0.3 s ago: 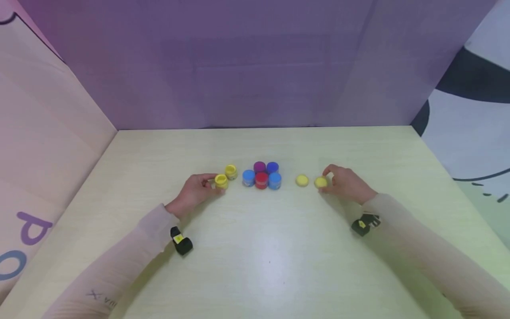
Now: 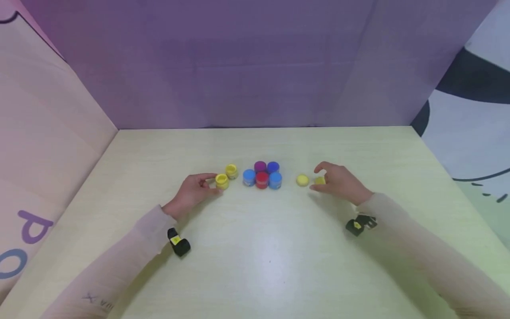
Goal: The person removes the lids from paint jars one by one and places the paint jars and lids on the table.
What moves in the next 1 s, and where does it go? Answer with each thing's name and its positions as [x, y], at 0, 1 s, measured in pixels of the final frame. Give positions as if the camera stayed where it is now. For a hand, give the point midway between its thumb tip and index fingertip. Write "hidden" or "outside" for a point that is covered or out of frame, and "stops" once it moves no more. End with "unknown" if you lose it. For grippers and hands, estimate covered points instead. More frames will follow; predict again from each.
right hand: [314, 181] [277, 179]

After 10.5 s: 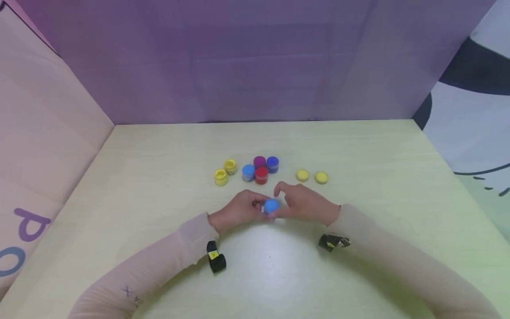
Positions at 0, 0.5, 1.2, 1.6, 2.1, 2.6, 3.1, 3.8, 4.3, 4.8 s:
light blue paint jar: [271, 210] [270, 210] [270, 211] [270, 211] [270, 209] [261, 206] [242, 199] [221, 192] stops
light blue jar lid: [272, 205] [271, 205] [271, 204] [275, 202] [294, 193] [321, 185] [335, 180] [344, 180] stops
left hand: [277, 212] [275, 211] [276, 213] [276, 212] [275, 210] [266, 207] [248, 200] [225, 193] stops
right hand: [273, 206] [273, 211] [273, 206] [276, 204] [296, 196] [322, 188] [336, 183] [345, 182] [343, 182] [338, 176]

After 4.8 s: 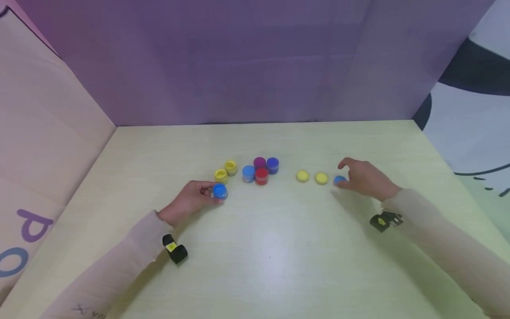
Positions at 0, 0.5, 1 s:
right hand: [338, 177] [306, 179] [273, 178]

